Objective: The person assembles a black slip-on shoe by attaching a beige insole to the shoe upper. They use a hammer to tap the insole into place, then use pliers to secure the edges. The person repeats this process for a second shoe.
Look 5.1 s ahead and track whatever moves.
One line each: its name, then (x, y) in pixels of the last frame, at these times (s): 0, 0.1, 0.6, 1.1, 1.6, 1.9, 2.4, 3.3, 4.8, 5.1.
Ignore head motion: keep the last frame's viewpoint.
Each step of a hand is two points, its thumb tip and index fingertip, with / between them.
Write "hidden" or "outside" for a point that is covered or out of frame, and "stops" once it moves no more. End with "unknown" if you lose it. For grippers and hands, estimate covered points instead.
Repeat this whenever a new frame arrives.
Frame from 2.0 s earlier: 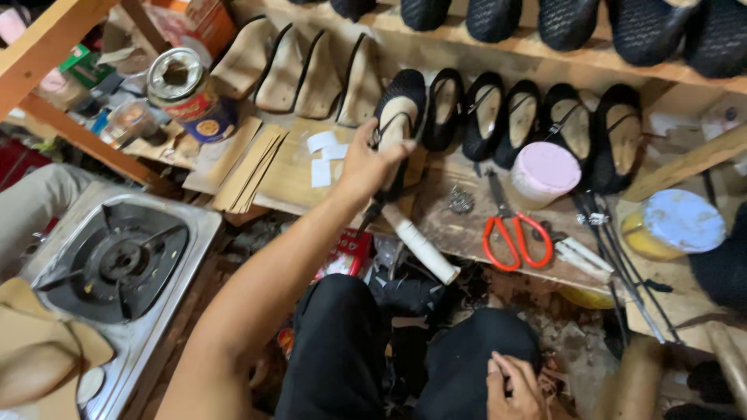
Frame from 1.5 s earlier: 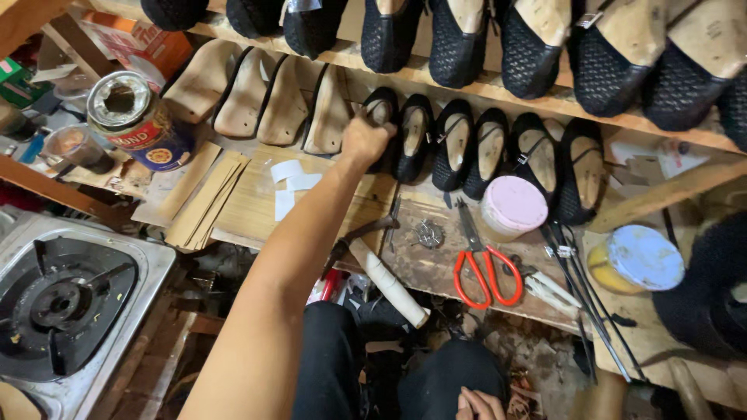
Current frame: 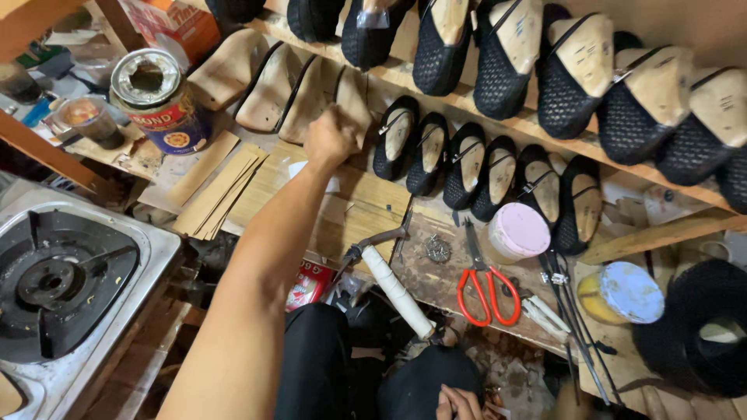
wooden shoe last with beige insole: (353, 105) (347, 107) (344, 274) (372, 380) (391, 382) (390, 380) (384, 380) (384, 383) (386, 376) (386, 376)
left hand: (363, 116)/(340, 89) (359, 97)/(332, 81) (326, 329)/(316, 289) (310, 359)/(309, 326) (332, 370)/(325, 344) (333, 361)/(325, 342) (320, 354)/(319, 342) (317, 355)/(317, 344) (317, 348)/(318, 339) (314, 348)/(316, 340)
right hand: (441, 371)/(439, 363) (437, 370)/(436, 361) (396, 399)/(408, 365) outside/(415, 386) (428, 402)/(437, 373) (418, 389)/(442, 358) (417, 394)/(443, 366) (417, 402)/(444, 374) (479, 372)/(477, 360) (465, 385)/(464, 379)

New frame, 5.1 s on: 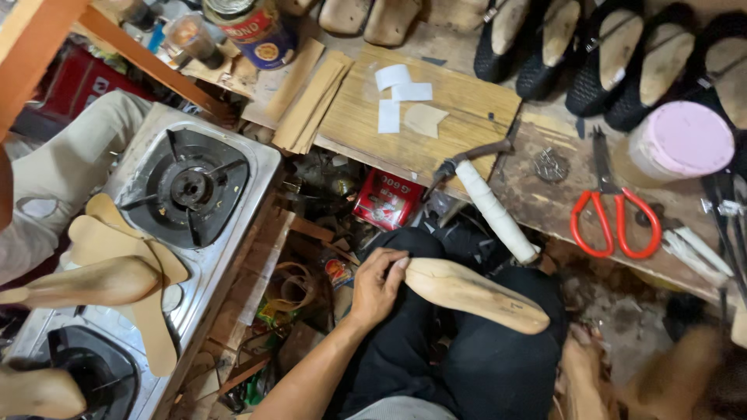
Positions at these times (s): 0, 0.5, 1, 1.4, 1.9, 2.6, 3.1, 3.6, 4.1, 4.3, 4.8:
wooden shoe last with beige insole: (475, 295) (464, 292) (434, 275) (437, 271) (460, 294) (462, 295) (466, 296) (471, 289) stops
left hand: (403, 262)/(404, 254) (400, 260)/(400, 254) (387, 255)/(385, 250) (394, 255)/(389, 251) (410, 265)/(410, 257) (415, 252)/(415, 244) (421, 250)/(421, 245) (647, 378)/(678, 365) outside outside outside
right hand: (563, 316)/(562, 309) (552, 330)/(546, 323) outside outside outside/(562, 413) outside outside outside outside outside outside

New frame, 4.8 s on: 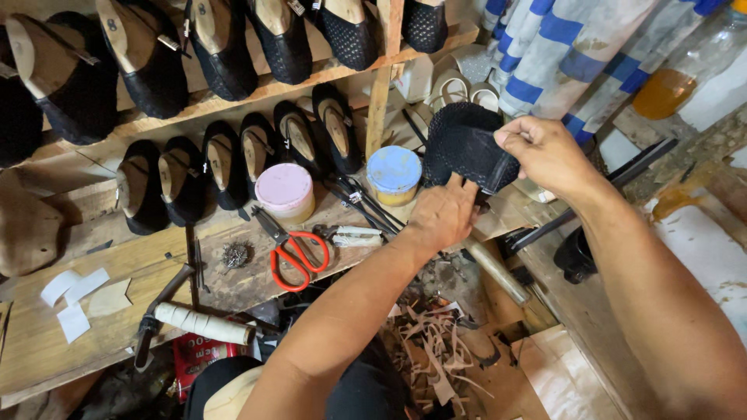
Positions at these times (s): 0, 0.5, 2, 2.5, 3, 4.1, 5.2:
wooden shoe last with beige insole: (233, 394) (233, 394) (276, 392) (274, 393) (280, 389) (286, 385) (286, 385)
black woven shoe upper: (469, 148) (665, 53) (223, 419) outside (220, 418) outside outside
small clear plastic strip: hidden hidden (19, 318) (19, 318) (19, 318) (17, 308) outside
left hand: (480, 209)/(476, 177) (487, 223)/(487, 171) (199, 414)/outside (201, 414)/outside (197, 415)/outside (41, 288)/(40, 289) outside
right hand: (491, 131)/(489, 137) (639, 116)/(660, 103) (321, 381)/(321, 355) (319, 382)/(319, 357) (325, 381)/(324, 352) (381, 378)/(379, 357) outside/(290, 408)

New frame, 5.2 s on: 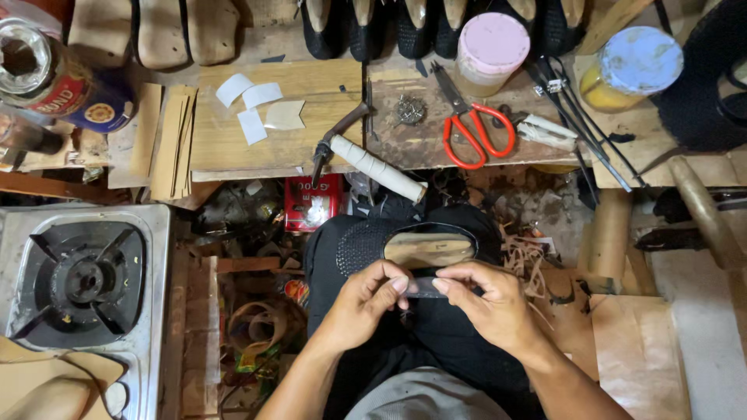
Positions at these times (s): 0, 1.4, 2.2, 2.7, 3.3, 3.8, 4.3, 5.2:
black woven shoe upper: (363, 247) (363, 247) (363, 247) (363, 247) (363, 247) (379, 256) (383, 272) (427, 266)
small clear plastic strip: (425, 286) (457, 295) (452, 302) (445, 306) (444, 306) (497, 265) (504, 268) (502, 255)
left hand: (402, 283)/(406, 288) (434, 307)/(425, 274) (447, 327)/(443, 317) (435, 315)/(441, 304) (421, 303)/(418, 291) (366, 265)/(351, 260) (366, 282)/(366, 267) (428, 288)/(430, 280)
right hand: (443, 285)/(440, 272) (481, 300)/(485, 290) (465, 301)/(463, 286) (458, 314)/(453, 297) (470, 296)/(465, 289) (521, 262)/(524, 260) (530, 264)/(536, 261) (509, 244)/(516, 242)

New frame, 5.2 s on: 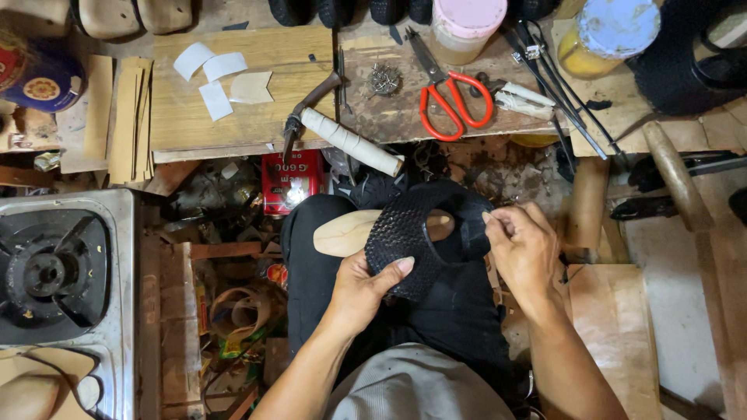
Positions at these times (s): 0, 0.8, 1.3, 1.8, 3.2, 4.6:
wooden shoe last with beige insole: (353, 232) (353, 232) (397, 231) (392, 229) (406, 255) (429, 263)
black woven shoe upper: (406, 241) (368, 245) (339, 239) (336, 238) (348, 256) (357, 257)
small clear plastic strip: (481, 228) (465, 221) hidden hidden hidden hidden
left hand: (407, 263)/(409, 256) (365, 256)/(369, 247) (325, 241)/(317, 254) (317, 238)/(309, 246) (311, 276)/(305, 276) (324, 261)/(321, 268)
right hand: (487, 217)/(495, 214) (472, 214)/(480, 209) (462, 239)/(460, 213) (447, 230)/(450, 211) (468, 257)/(471, 227) (511, 265)/(498, 243)

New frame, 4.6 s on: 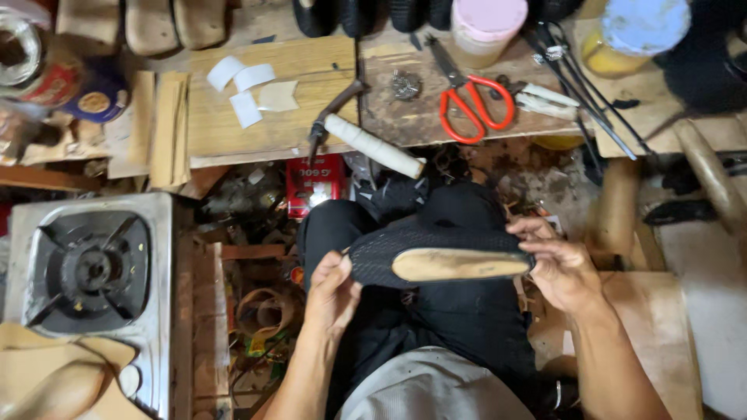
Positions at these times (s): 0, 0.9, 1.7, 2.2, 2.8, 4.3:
wooden shoe last with beige insole: (449, 264) (470, 245) (459, 262) (379, 244) (375, 252) (406, 285)
black woven shoe upper: (378, 257) (413, 254) (468, 251) (361, 204) (354, 216) (431, 277)
white-handled pliers: (544, 102) (544, 102) (544, 102) (544, 102) (544, 102) (554, 88)
left hand: (346, 261)/(343, 268) (382, 252)/(376, 263) (470, 284)/(477, 230) (321, 206)/(325, 197) (325, 223)/(327, 214) (400, 241)/(403, 227)
right hand: (533, 267)/(520, 244) (460, 285)/(472, 273) (478, 268)/(486, 234) (466, 293)/(441, 232) (434, 288)/(428, 266) (554, 78)/(553, 60)

